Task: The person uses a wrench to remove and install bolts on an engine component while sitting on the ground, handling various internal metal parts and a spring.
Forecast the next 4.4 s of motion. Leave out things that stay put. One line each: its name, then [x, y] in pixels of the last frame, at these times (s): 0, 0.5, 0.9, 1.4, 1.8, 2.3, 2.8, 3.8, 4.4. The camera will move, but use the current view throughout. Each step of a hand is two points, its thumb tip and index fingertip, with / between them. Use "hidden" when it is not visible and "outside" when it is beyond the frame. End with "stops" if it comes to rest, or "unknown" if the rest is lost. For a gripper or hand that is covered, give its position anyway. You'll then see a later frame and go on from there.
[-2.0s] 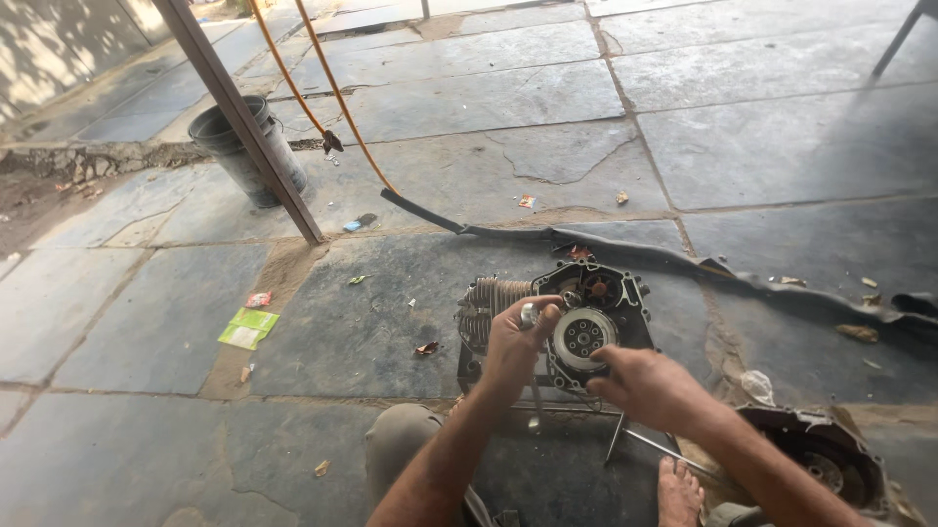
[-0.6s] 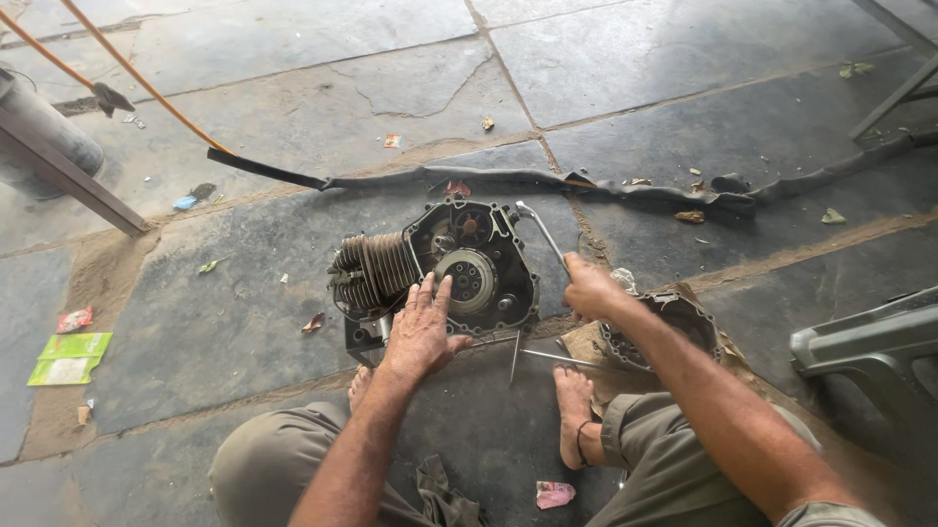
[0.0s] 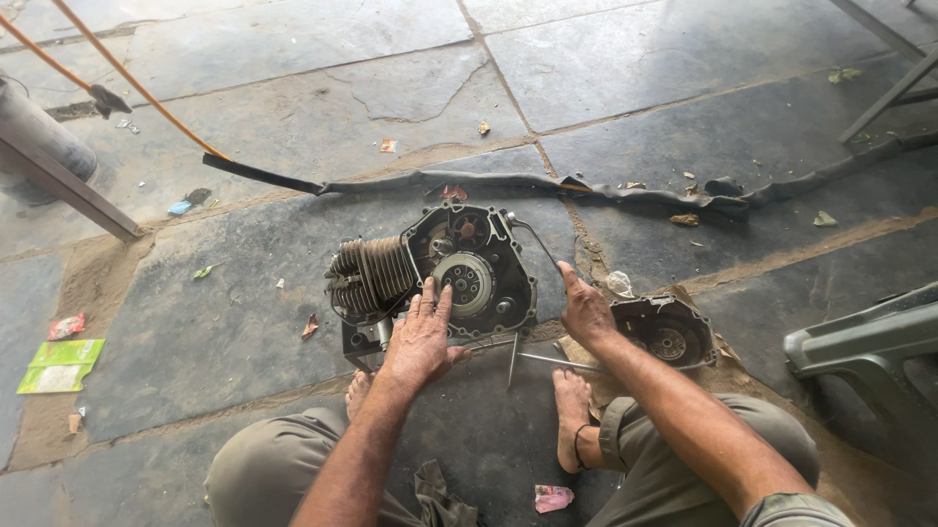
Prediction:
long silver ring wrench: [558, 268] [555, 265] [555, 261] [557, 257] [556, 258] [572, 261] [596, 212] [557, 299] [525, 303]
left hand: [469, 355]/[446, 286] [467, 356]/[445, 285] [467, 363]/[446, 285] [468, 363]/[444, 282] [469, 362]/[445, 284] [469, 359]/[450, 284] [479, 354]/[462, 288] [445, 297]/[433, 275] [450, 314]/[442, 275]
right hand: [578, 302]/[564, 262] [573, 300]/[566, 251] [574, 287]/[564, 243] [562, 278]/[558, 258] [562, 279]/[558, 265] [580, 276]/[576, 272] [582, 243]/[578, 231] [531, 302]/[553, 303] [510, 298]/[525, 305]

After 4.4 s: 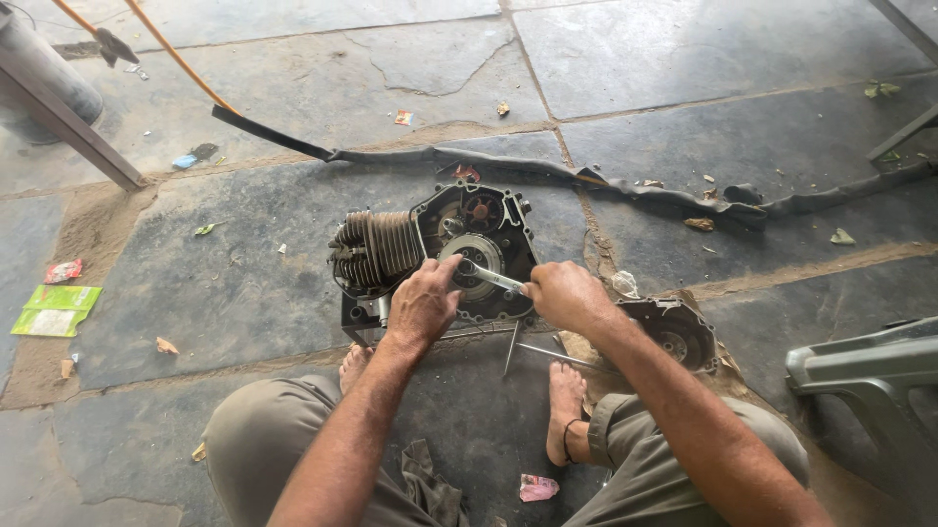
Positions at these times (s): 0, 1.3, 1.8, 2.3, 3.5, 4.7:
long silver ring wrench: [539, 293] [583, 209] [562, 241] [554, 227] [559, 218] [554, 290]
left hand: [460, 296]/[456, 256] [472, 293]/[447, 235] [481, 318]/[465, 247] [478, 333]/[466, 259] [482, 341]/[460, 257] [484, 341]/[463, 256]
right hand: [525, 285]/[539, 294] [556, 229]/[558, 243] [558, 225]/[535, 234] [601, 189]/[584, 186] [611, 168]/[613, 149] [545, 298]/[538, 285]

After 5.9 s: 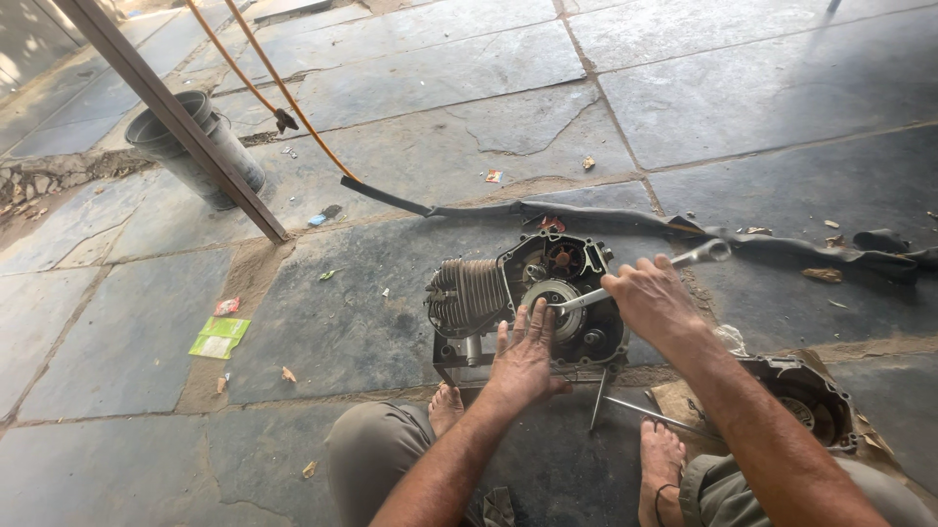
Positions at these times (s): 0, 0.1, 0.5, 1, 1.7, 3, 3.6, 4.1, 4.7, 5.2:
long silver ring wrench: [633, 284] [639, 289] [636, 348] [642, 310] [647, 306] [617, 259] [641, 331] [604, 255] [636, 336] [610, 261]
right hand: [622, 292]/[613, 291] [627, 307]/[623, 303] [615, 348]/[618, 339] [615, 319]/[615, 318] [625, 313]/[632, 321] [593, 281]/[597, 283] [613, 338]/[611, 337] [578, 279]/[578, 272] [604, 340]/[602, 335] [584, 282]/[582, 270]

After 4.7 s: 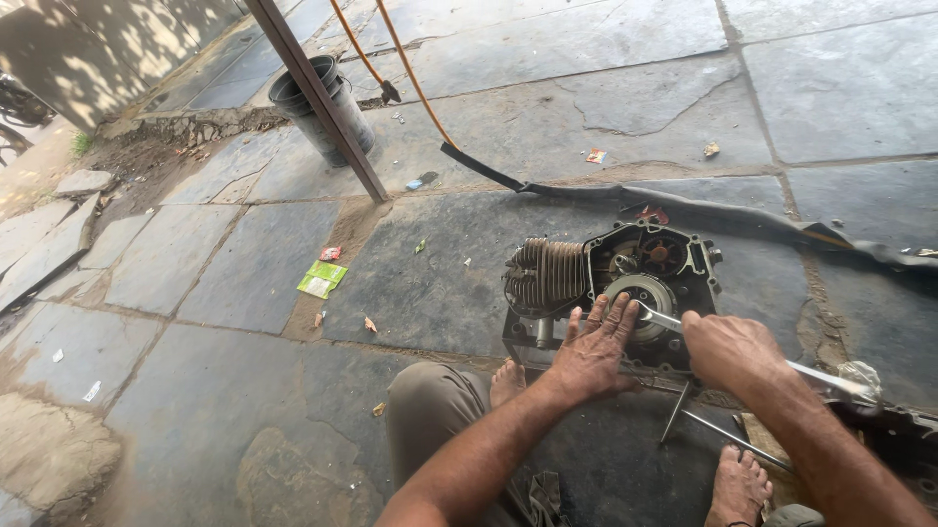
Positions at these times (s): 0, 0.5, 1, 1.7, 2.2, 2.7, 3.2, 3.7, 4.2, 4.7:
long silver ring wrench: [747, 350] [732, 261] [743, 363] [715, 268] [730, 328] [704, 270] [697, 274] [720, 327] [719, 292] [713, 267]
left hand: [641, 392]/[631, 304] [648, 392]/[631, 303] [648, 393]/[639, 305] [654, 377]/[634, 298] [652, 379]/[636, 300] [658, 376]/[634, 297] [656, 378]/[636, 297] [648, 382]/[639, 302] [660, 375]/[641, 301] [662, 377]/[640, 299]
right hand: [706, 347]/[704, 342] [694, 280]/[694, 266] [708, 347]/[709, 351] [706, 278]/[710, 279] [719, 345]/[724, 339] [704, 268]/[706, 275] [700, 298]/[701, 295] [722, 346]/[719, 333] [724, 304]/[723, 302] [714, 266]/[708, 261]

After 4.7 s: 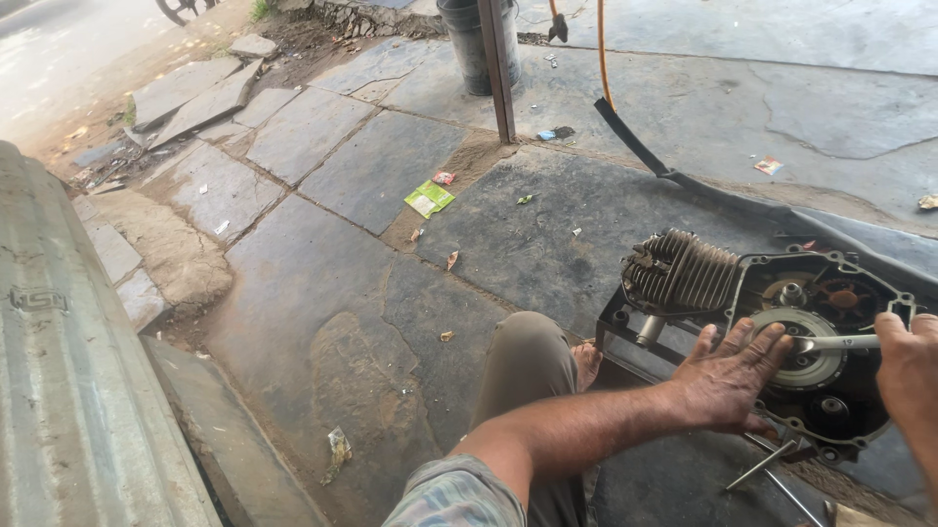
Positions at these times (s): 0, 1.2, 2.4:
long silver ring wrench: [894, 341] [902, 464] [921, 341]
right hand: [896, 340]/[889, 332] [852, 448]/[866, 447] [883, 346]/[888, 340]

